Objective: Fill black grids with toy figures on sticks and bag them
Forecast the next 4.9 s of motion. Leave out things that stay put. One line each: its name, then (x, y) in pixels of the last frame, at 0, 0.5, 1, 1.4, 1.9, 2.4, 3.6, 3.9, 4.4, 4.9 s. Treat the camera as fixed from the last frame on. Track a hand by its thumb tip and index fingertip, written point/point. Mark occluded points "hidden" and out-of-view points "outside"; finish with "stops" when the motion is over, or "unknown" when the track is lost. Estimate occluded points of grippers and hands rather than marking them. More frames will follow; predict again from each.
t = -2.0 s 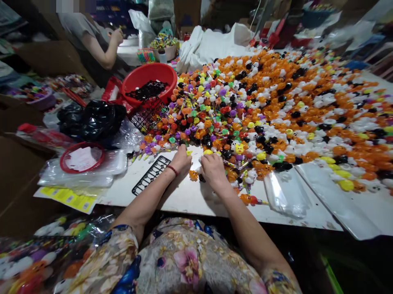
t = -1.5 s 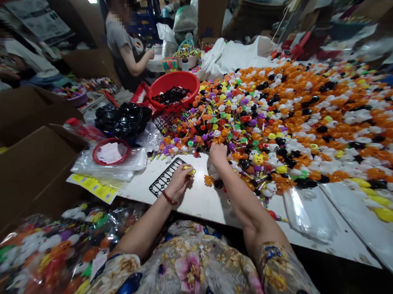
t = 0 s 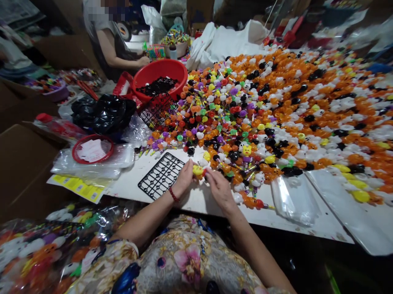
black toy head: (191, 151) (187, 148) (173, 167) (178, 170) (189, 177) (192, 179) hidden hidden hidden hidden
black-topped toy stick: hidden hidden hidden (192, 162) (197, 175) (198, 181) hidden hidden hidden hidden
red-topped toy stick: hidden hidden hidden (189, 150) (189, 150) (189, 150) (200, 163) (207, 170) (211, 168) (206, 175)
white toy head: hidden hidden hidden hidden hidden hidden hidden hidden (198, 154) (199, 169)
left hand: (195, 159)/(196, 167) (194, 162)/(192, 157) (172, 152)/(176, 163) (174, 154)/(180, 168) (188, 160)/(191, 175) (193, 162)/(192, 178) (193, 151)/(196, 151) (208, 138)/(211, 136) (196, 150)/(197, 152) (199, 164)/(198, 171)
right hand: (210, 174)/(203, 169) (196, 148)/(192, 148) (186, 144)/(184, 142) (192, 156)/(194, 158) (199, 174)/(203, 174) (198, 182)/(200, 185) (203, 166)/(198, 156) (205, 174)/(206, 159) (212, 172)/(207, 164) (208, 177)/(203, 172)

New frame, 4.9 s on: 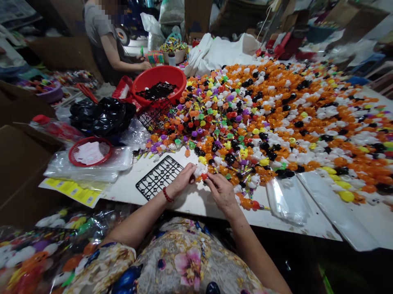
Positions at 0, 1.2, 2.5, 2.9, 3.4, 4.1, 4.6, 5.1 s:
green toy head: hidden hidden (197, 173) (196, 176) (224, 152) hidden hidden hidden
green-topped toy stick: hidden hidden (184, 152) (184, 152) (190, 159) (197, 168) (197, 169) (199, 173)
white toy head: hidden hidden hidden hidden hidden hidden (183, 163) (193, 169)
left hand: (198, 167)/(196, 174) (195, 162)/(197, 163) (200, 174)/(202, 172) (195, 171)/(196, 177) (191, 156)/(189, 157) (178, 149)/(180, 148) (183, 153)/(184, 158) (194, 164)/(193, 164)
right hand: (207, 179)/(201, 174) (204, 170)/(197, 159) (209, 178)/(204, 173) (203, 182)/(197, 182) (229, 165)/(227, 155) (202, 172)/(194, 159) (197, 174)/(194, 164) (201, 178)/(197, 172)

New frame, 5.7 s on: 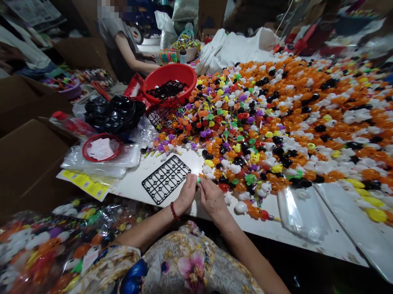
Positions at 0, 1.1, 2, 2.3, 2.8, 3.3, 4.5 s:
orange toy head: hidden hidden (172, 136) (179, 156) (185, 166) (190, 170) hidden
white-topped toy stick: hidden hidden (191, 160) (192, 163) (196, 170) (197, 175) hidden
left hand: (196, 174)/(195, 178) (175, 138)/(175, 137) (173, 135)/(174, 132) (179, 151)/(182, 150) (185, 161)/(184, 161) (190, 166)/(188, 167) (185, 155)/(188, 151)
right hand: (200, 184)/(195, 181) (195, 155)/(191, 150) (192, 164)/(190, 157) (193, 166)/(190, 158) (197, 174)/(193, 166) (199, 180)/(195, 172) (201, 166)/(197, 152)

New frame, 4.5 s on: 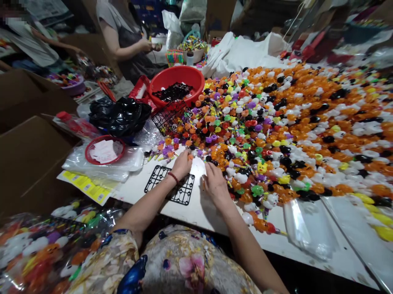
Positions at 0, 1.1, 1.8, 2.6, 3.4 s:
white toy head: hidden (185, 167) (192, 182) (211, 176) hidden
orange-topped toy stick: (190, 156) (199, 176) (197, 186) (216, 174) hidden
left hand: (190, 160)/(193, 157) (185, 163)/(186, 163) (196, 170)/(192, 179) (190, 163)/(194, 172) (178, 150)/(177, 147)
right hand: (207, 173)/(203, 159) (203, 180)/(198, 172) (200, 188)/(194, 187) (221, 178)/(216, 172) (201, 181)/(196, 177)

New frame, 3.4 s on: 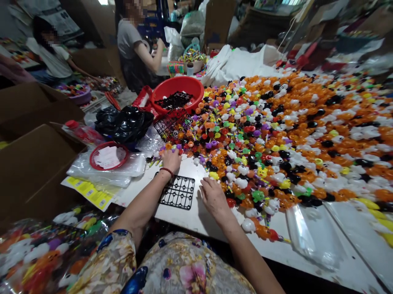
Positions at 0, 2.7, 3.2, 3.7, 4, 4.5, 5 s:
white ghost toy head: hidden hidden (200, 145) (189, 146) (182, 147) (190, 206) (197, 219)
purple-topped toy stick: hidden (344, 144) (213, 143) (217, 148) (220, 179) (208, 207) (206, 218)
right hand: (202, 186)/(197, 183) (320, 134)/(320, 133) (203, 139)/(200, 138) (211, 149)/(209, 149) (210, 177)/(212, 177) (207, 213)/(206, 200) (210, 223)/(203, 211)

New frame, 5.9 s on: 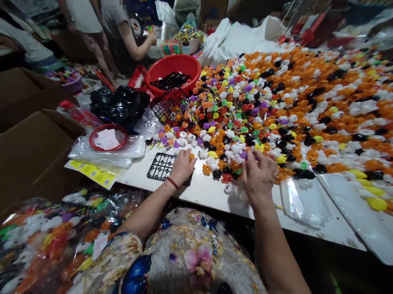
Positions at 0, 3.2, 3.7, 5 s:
orange pumpkin toy head: (191, 157) (211, 164) hidden hidden
white toy head: hidden (175, 150) (170, 150) (184, 165)
purple-topped toy stick: hidden hidden (177, 136) (189, 168)
right hand: (238, 163)/(235, 153) (216, 166)/(213, 166) (179, 146)/(173, 143) (190, 169)/(186, 172)

